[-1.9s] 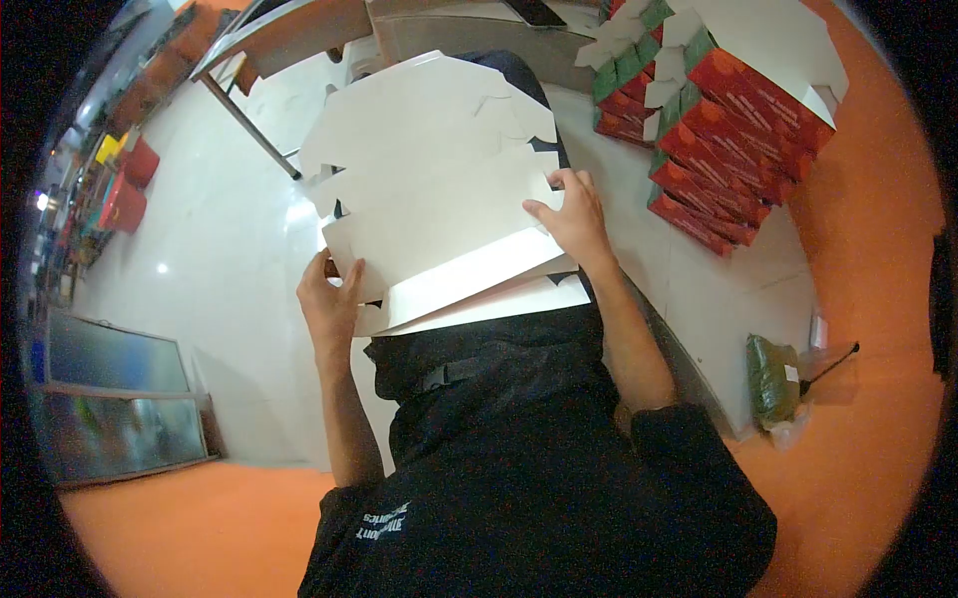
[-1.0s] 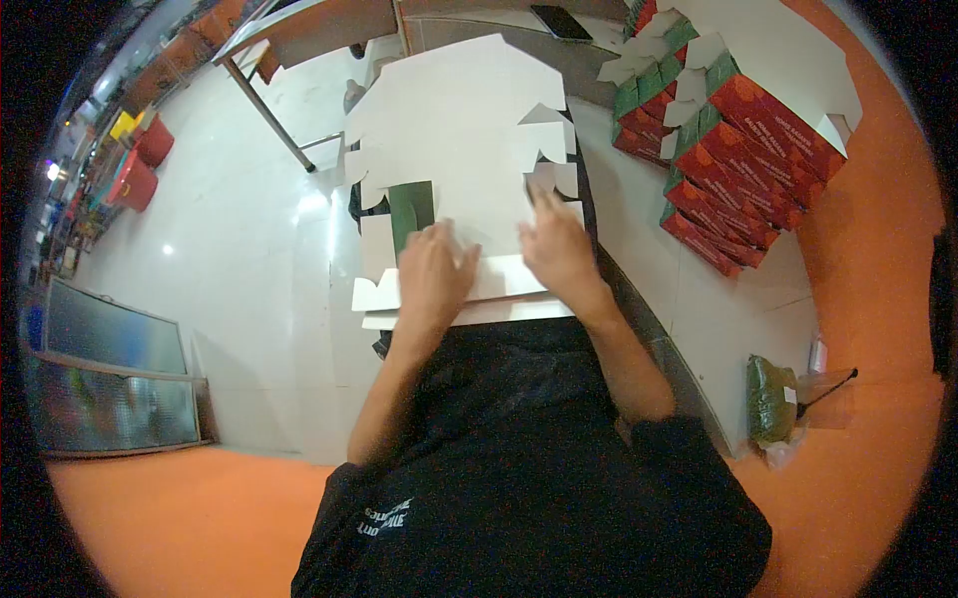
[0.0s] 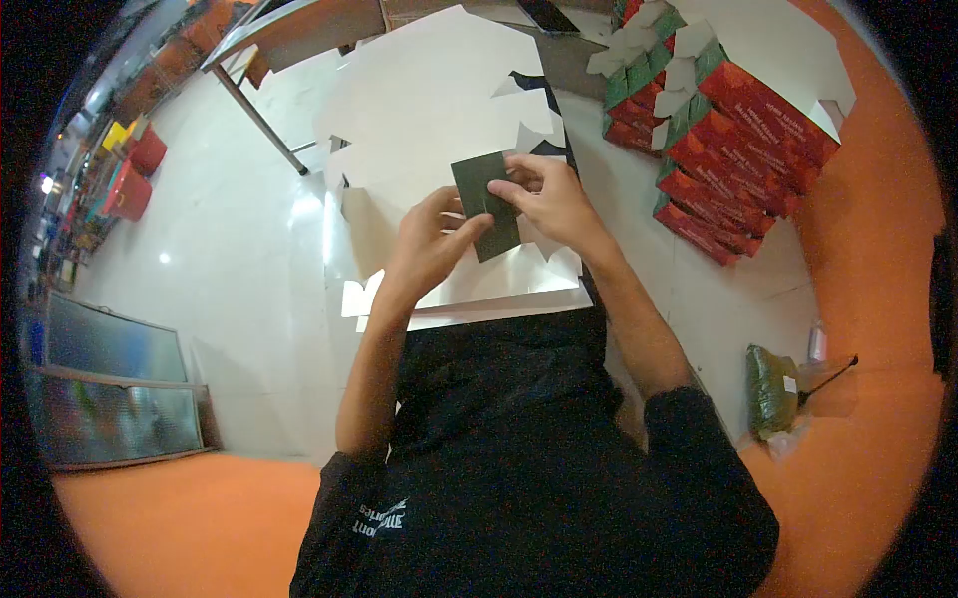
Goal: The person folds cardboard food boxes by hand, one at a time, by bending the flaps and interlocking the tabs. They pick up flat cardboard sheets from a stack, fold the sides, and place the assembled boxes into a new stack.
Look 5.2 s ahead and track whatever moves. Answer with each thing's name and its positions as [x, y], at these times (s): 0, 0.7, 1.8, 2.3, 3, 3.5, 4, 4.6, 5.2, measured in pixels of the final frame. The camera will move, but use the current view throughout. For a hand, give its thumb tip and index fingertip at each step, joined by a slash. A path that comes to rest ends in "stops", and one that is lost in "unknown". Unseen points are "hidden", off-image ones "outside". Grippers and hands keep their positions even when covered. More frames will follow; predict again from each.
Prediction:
red and green cardboard food box with white inside: [434, 172] [422, 197] [437, 161] [412, 164] [431, 174] [431, 186] [432, 191] [417, 246] [389, 259]
left hand: [484, 218]/[474, 198] [366, 306]/[357, 318] [386, 252]/[348, 231] [360, 259]/[347, 231] [372, 262]/[366, 253] [388, 278]/[349, 241] [315, 280]/[321, 250] [241, 308]/[282, 278] [291, 320]/[307, 312]
right hand: [490, 188]/[498, 178] [532, 227]/[573, 182] [522, 216]/[534, 190] [483, 243]/[483, 210] [503, 237]/[521, 229] [524, 243]/[539, 208] [534, 293]/[553, 212] [514, 220]/[505, 177] [452, 207]/[470, 147]

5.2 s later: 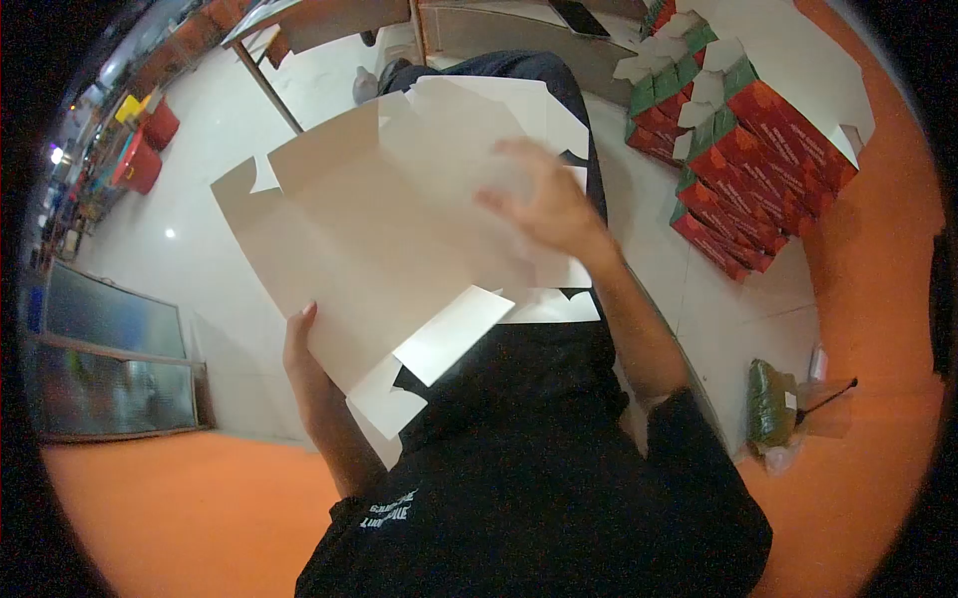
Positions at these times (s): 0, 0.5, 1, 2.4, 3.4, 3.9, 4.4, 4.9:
red and green cardboard food box with white inside: [412, 247] [414, 233] [467, 207] [490, 250] [496, 237] [477, 254] [483, 263] [456, 222]
left hand: [306, 302]/[322, 295] [292, 307]/[300, 295] [315, 301]/[318, 285] [410, 296]/[421, 270] [394, 284]/[392, 264] [473, 238]/[473, 194] [446, 232]/[464, 220] [385, 198]/[405, 191]
right hand: [481, 199]/[502, 140] [520, 162]/[533, 158] [625, 173]/[590, 160] [547, 301]/[536, 217] [550, 182]/[501, 213] [522, 221]/[501, 233] [519, 208]/[496, 221] [506, 205]/[498, 200]

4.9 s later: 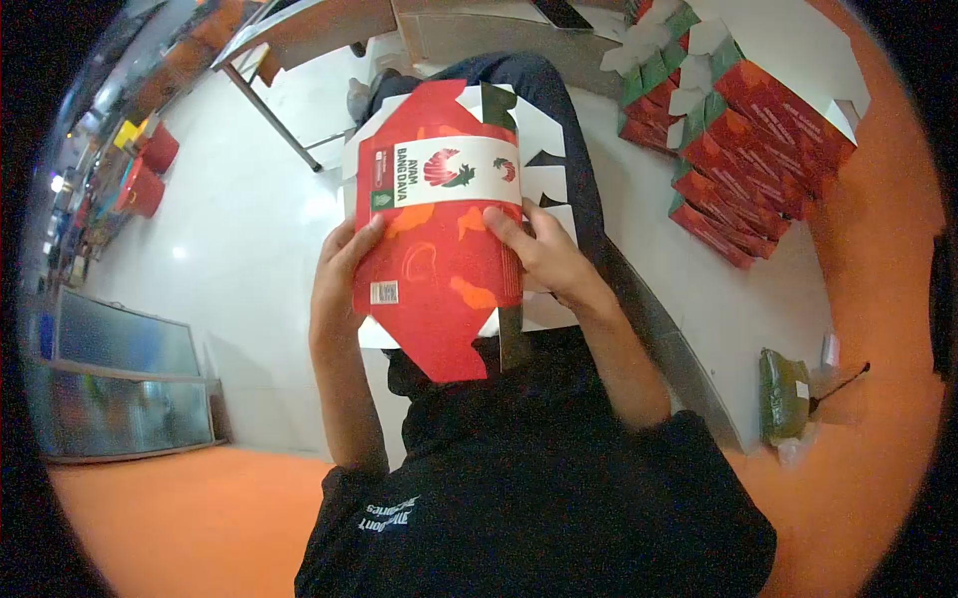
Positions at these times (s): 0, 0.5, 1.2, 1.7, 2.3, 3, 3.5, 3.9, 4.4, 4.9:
red and green cardboard food box with white inside: [442, 232] [457, 228] [437, 227] [406, 215] [412, 224] [462, 169] [401, 23] outside outside outside
left hand: [369, 214]/[391, 205] [488, 331]/[489, 297] [383, 247]/[377, 231] [343, 235]/[343, 224] [332, 244]/[351, 230] [369, 263]/[352, 237] [303, 119]/[309, 108] [216, 24]/[221, 26] [289, 3]/[279, 11] outside
right hand: [488, 211]/[484, 206] [493, 211]/[503, 207] [496, 191]/[475, 212] [475, 260]/[464, 259] [463, 202]/[502, 155] [649, 100]/[674, 77] outside outside outside outside

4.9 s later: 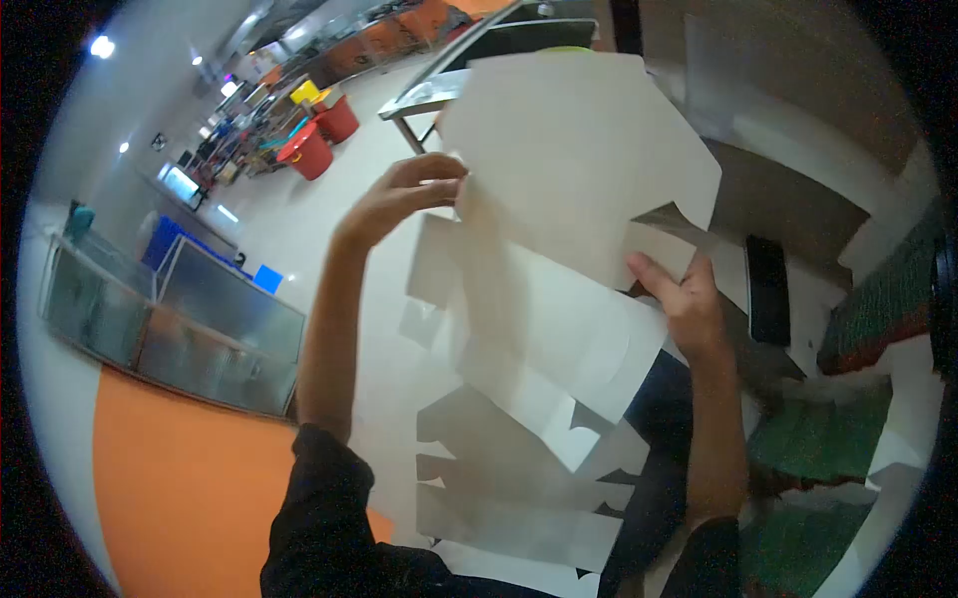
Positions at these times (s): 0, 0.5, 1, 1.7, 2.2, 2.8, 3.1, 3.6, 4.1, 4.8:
red and green cardboard food box with white inside: [546, 254] [545, 269] [562, 263] [572, 216] [518, 208] [465, 232] [466, 237] [472, 251] [466, 245] [530, 295]
left hand: [454, 181]/[462, 179] [471, 194]/[457, 204] [444, 239]/[433, 183] [505, 259]/[493, 246] [517, 240]/[515, 227] [450, 237]/[442, 235] [456, 247]/[456, 232] [497, 280]/[500, 251] [504, 258]/[501, 235] [463, 320]/[473, 299]
right hand: [635, 257]/[629, 244] [694, 264]/[638, 229] [636, 242]/[633, 269] [555, 278]/[571, 257] [578, 273]/[572, 233] [515, 338]/[509, 297] [535, 316]/[534, 282] [536, 306]/[544, 277] [526, 309]/[531, 284] [554, 272]/[577, 247]

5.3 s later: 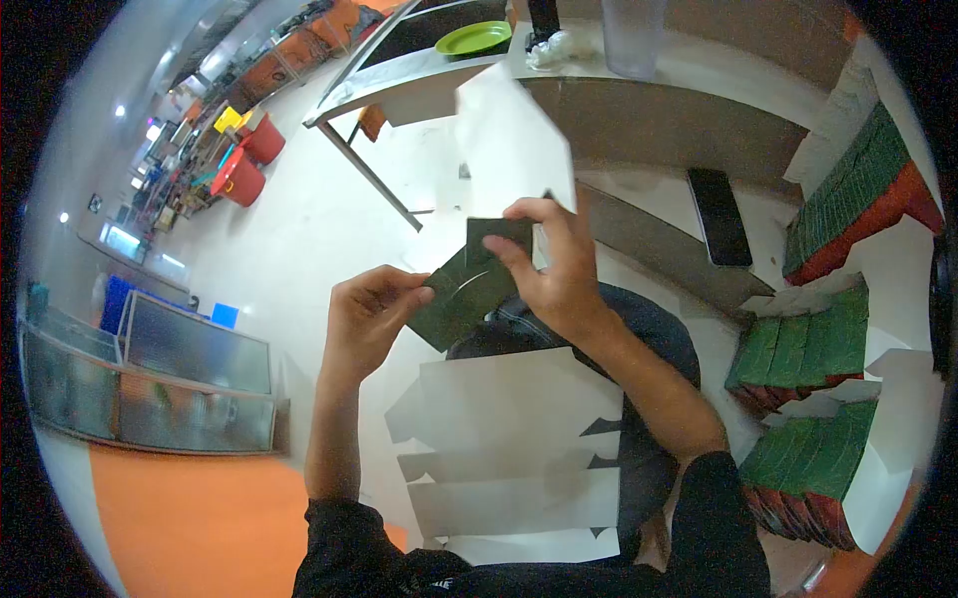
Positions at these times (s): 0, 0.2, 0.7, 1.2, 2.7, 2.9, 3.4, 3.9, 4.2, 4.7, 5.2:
red and green cardboard food box with white inside: [479, 262] [467, 283] [446, 287] [430, 231] [487, 233] [456, 214] [426, 203] [448, 211] [468, 210] [548, 244] [488, 144]
left hand: [426, 290]/[430, 282] [428, 284]/[429, 274] [409, 264]/[398, 242] [392, 333]/[392, 300] [426, 223]/[435, 204] [419, 210]/[434, 193] [391, 202]/[403, 185] [439, 219]/[443, 197] [468, 228]/[477, 210] [408, 239]/[421, 221] [427, 250]/[418, 237]
right hand: [489, 250]/[507, 213] [477, 278]/[486, 238] [457, 331]/[453, 241] [527, 212]/[564, 133] [448, 324]/[449, 289] [456, 304]/[466, 260] [485, 275]/[470, 243] [503, 267]/[489, 240] [504, 268]/[500, 229] [598, 176]/[611, 142] [641, 164]/[627, 159]

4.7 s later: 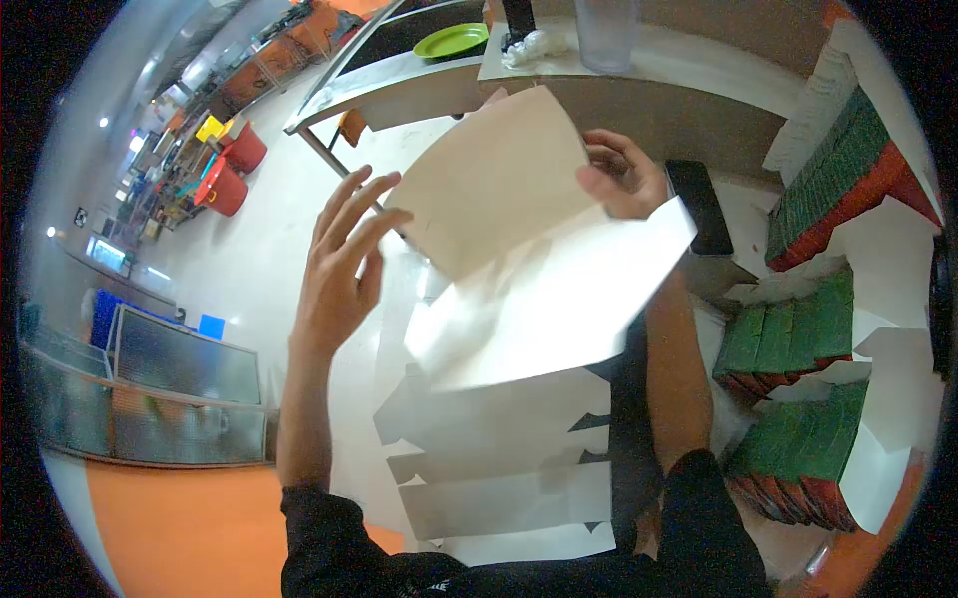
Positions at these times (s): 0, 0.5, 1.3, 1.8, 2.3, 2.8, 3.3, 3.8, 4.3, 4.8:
red and green cardboard food box with white inside: [524, 239] [461, 143] [686, 295] [907, 441] [872, 425] [725, 411] [683, 328] [534, 338] stops
flat white cardboard box blank with green flaps: [497, 448] [497, 448] [497, 448] [497, 448] [497, 448] [497, 448] [497, 448] [445, 401] [479, 366] [457, 357]
left hand: [387, 240]/[399, 222] [406, 251]/[397, 237] [575, 392]/[597, 380] outside outside [378, 404]/[355, 377] [378, 473]/[367, 467] [380, 402]/[375, 391] [407, 398]/[408, 390] [375, 405]/[376, 393]
right hand: [572, 170]/[585, 137] [616, 157]/[602, 153] [511, 297]/[519, 271] [901, 457]/[916, 431] [868, 455]/[877, 434] [624, 405]/[613, 372] [627, 327]/[636, 303] [554, 383]/[566, 371] [613, 348]/[621, 347] [620, 329]/[616, 325]

